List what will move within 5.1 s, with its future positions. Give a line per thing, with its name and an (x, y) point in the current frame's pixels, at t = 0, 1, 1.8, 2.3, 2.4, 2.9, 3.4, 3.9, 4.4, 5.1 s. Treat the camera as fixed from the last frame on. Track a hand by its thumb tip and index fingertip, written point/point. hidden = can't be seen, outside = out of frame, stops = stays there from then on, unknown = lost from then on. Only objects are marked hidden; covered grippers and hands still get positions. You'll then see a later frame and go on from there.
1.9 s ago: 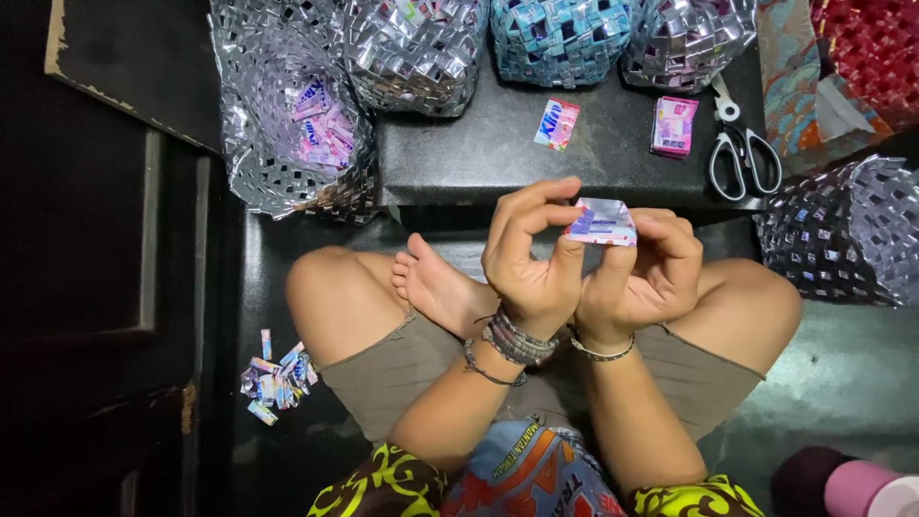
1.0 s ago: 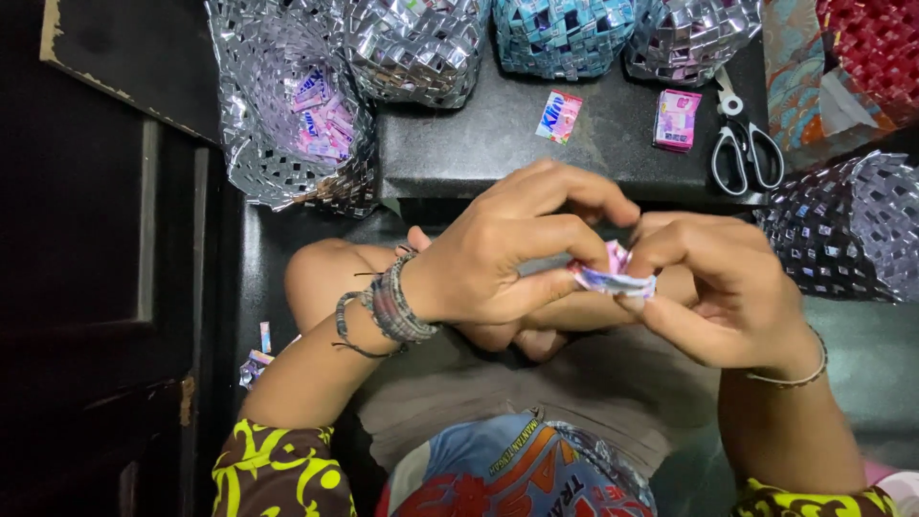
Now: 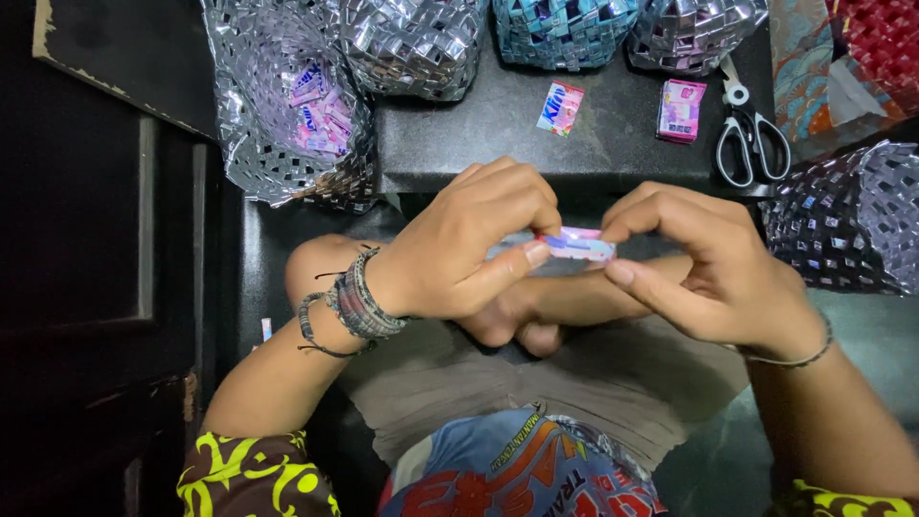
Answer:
pink and blue plastic wrapper: (577, 246) (580, 208) (575, 196) (588, 172) (593, 188) (590, 218) (600, 215) (603, 214) (604, 210) (575, 200)
left hand: (538, 253)/(545, 240) (564, 215)/(552, 218) (552, 195)/(550, 173) (577, 214)/(569, 198) (586, 231)/(580, 208) (573, 232)/(572, 226) (577, 219)/(578, 216) (587, 214)/(589, 214) (588, 215)/(584, 215) (585, 221)/(560, 233)
right hand: (616, 267)/(612, 246) (605, 212)/(605, 210) (616, 192)/(604, 179) (569, 231)/(582, 180) (590, 227)/(596, 186) (607, 227)/(619, 221) (628, 210)/(650, 188) (625, 202)/(617, 214) (615, 195)/(605, 207) (594, 202)/(607, 192)

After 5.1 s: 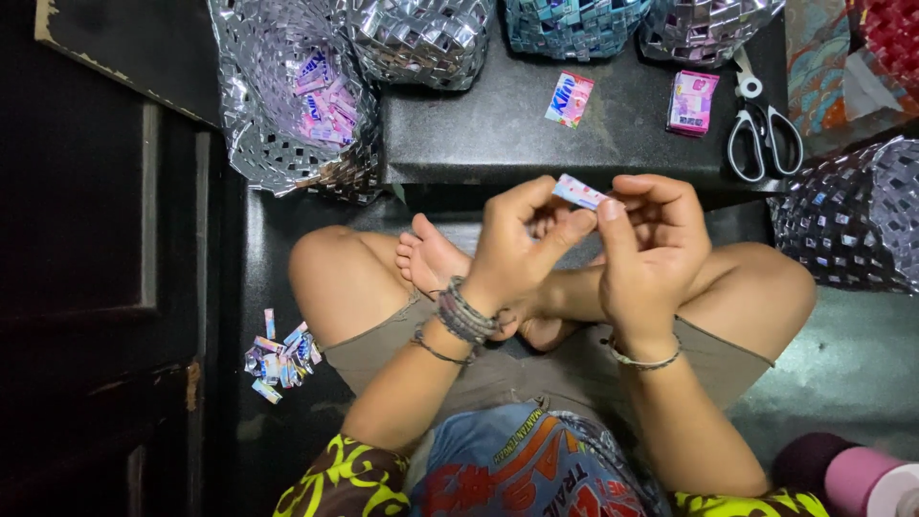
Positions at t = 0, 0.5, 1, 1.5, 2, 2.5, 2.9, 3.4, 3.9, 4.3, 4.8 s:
pink and blue plastic wrapper: (586, 195) (573, 217) (596, 213) (590, 211) (577, 206) (592, 176) (572, 175) (570, 97) outside outside hidden
left hand: (597, 218)/(570, 229) (565, 186)/(553, 241) (587, 193)/(591, 240) (557, 186)/(577, 240) (553, 183)/(568, 240) (555, 159)/(569, 205) (568, 162)/(572, 199) (560, 89)/(553, 123) (516, 50)/(522, 56) (519, 56)/(526, 58) (520, 58)/(526, 63)
right hand: (606, 198)/(619, 188) (600, 212)/(629, 210) (623, 192)/(604, 248) (651, 176)/(603, 245) (600, 187)/(575, 241) (591, 179)/(598, 171) (595, 190)/(587, 205) (583, 110)/(582, 132) outside outside outside

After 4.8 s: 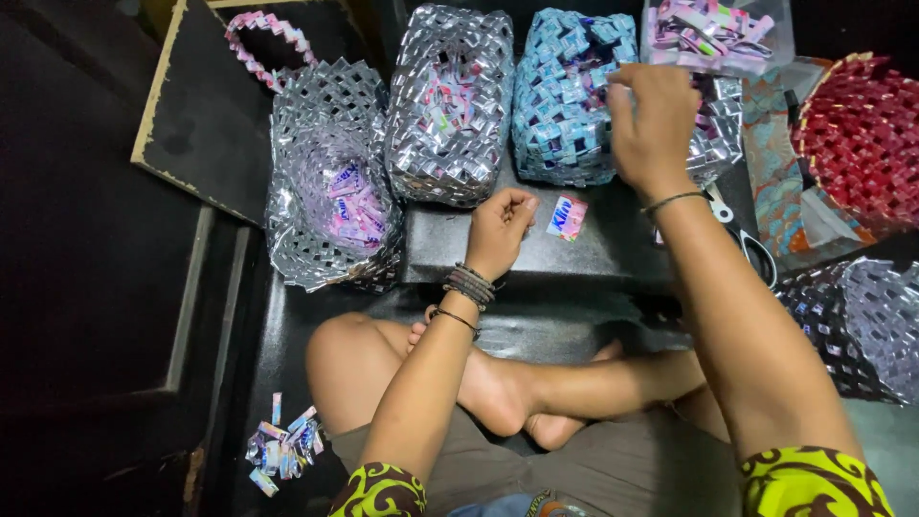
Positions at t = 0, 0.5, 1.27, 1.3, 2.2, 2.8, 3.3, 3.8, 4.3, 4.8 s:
pink and blue Klin wrapper: (567, 217) (567, 217) (561, 272) (557, 272) (576, 323) (583, 310) (584, 310) (583, 314) (573, 312) (585, 316)
left hand: (532, 205)/(536, 208) (531, 206)/(536, 211) (563, 266)/(566, 270) (561, 269)/(567, 274) (547, 318)/(557, 317) (572, 300)/(574, 313) (556, 290)/(580, 327) (582, 304)/(583, 327) (553, 294)/(577, 334) (579, 305)/(583, 311)
right hand: (612, 93)/(610, 80) (557, 195)/(565, 188) (579, 264)/(563, 243) (571, 270)/(558, 250) (609, 323)/(597, 319) (612, 312)/(595, 285) (582, 301)/(585, 293) (620, 301)/(583, 300) (590, 304)/(588, 301) (581, 303)/(583, 302)

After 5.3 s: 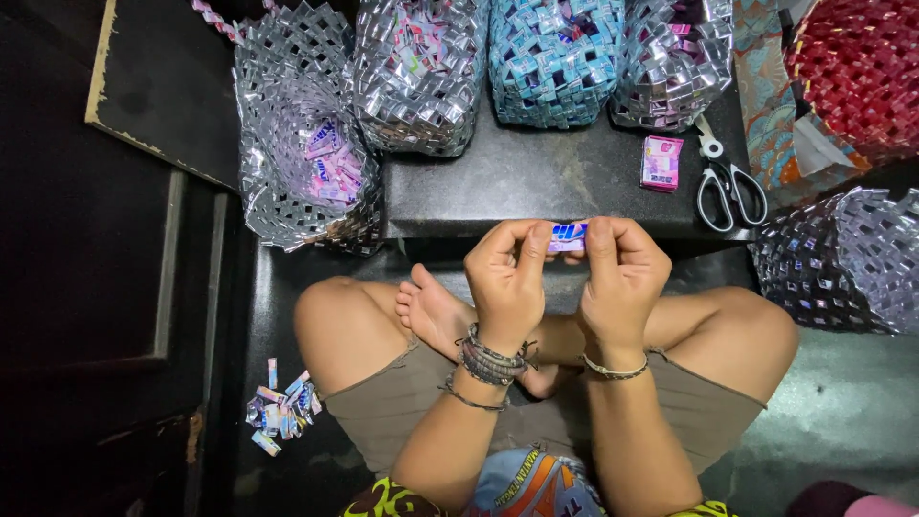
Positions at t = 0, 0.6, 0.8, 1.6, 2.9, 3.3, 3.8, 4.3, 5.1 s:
pink and blue Klin wrapper: (569, 237) (555, 236) (560, 239) (547, 239) (542, 237) (540, 238) (538, 236) (543, 243) (779, 281)
left hand: (543, 220)/(556, 230) (551, 228)/(552, 229) (546, 228)/(550, 238) (543, 224)/(547, 241) (535, 224)/(539, 241) (534, 222)/(536, 242) (529, 221)/(535, 241) (538, 227)/(542, 243) (787, 264)/(782, 283)
right hand: (593, 216)/(575, 237) (580, 241)/(564, 218) (573, 237)/(569, 204) (569, 229)/(565, 221) (562, 228)/(553, 221) (559, 227)/(559, 211) (555, 225)/(551, 218) (562, 229)/(568, 228) (800, 279)/(811, 284)

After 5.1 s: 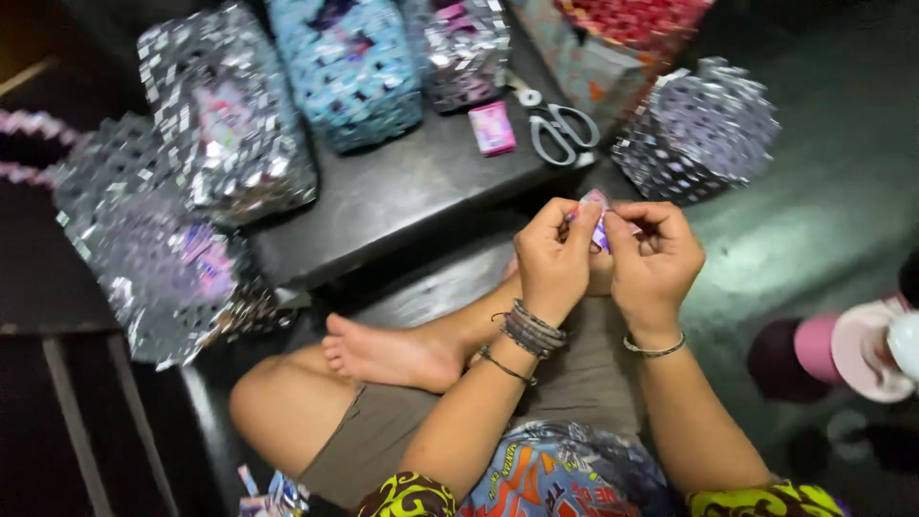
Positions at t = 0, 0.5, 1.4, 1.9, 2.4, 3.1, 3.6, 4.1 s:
pink and blue Klin wrapper: (595, 223) (713, 260) (659, 251) (541, 266) (523, 282) (517, 267) (511, 263) (500, 275)
left hand: (593, 207)/(597, 223) (706, 223)/(699, 256) (634, 240)/(639, 269) (522, 262)/(525, 250) (484, 286)/(497, 278) (514, 274)/(513, 250) (502, 263)/(505, 265) (481, 269)/(496, 284)
right hand: (609, 214)/(618, 214) (699, 238)/(697, 251) (699, 224)/(662, 257) (552, 259)/(539, 246) (567, 273)/(549, 265) (548, 267)/(520, 230) (517, 250)/(520, 278) (519, 250)/(518, 300)

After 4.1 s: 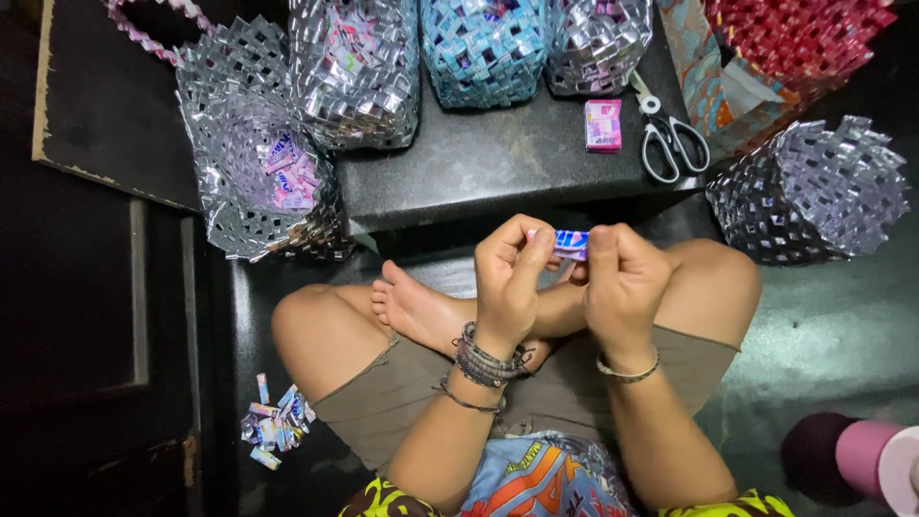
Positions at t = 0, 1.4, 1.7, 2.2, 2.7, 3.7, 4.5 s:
pink and blue Klin wrapper: (569, 243) (555, 234) (545, 233) (525, 232) (518, 232) stops
left hand: (553, 230)/(562, 251) (533, 223)/(551, 233) (538, 227)/(546, 235) (529, 224)/(537, 248) (525, 226)/(533, 250) (519, 228)/(526, 230) (517, 230)/(527, 234)
right hand: (596, 222)/(578, 275) (570, 232)/(553, 209) (564, 219)/(571, 188) (547, 217)/(536, 208) (538, 222)/(529, 220) (527, 230)/(524, 219) (529, 231)/(526, 219)

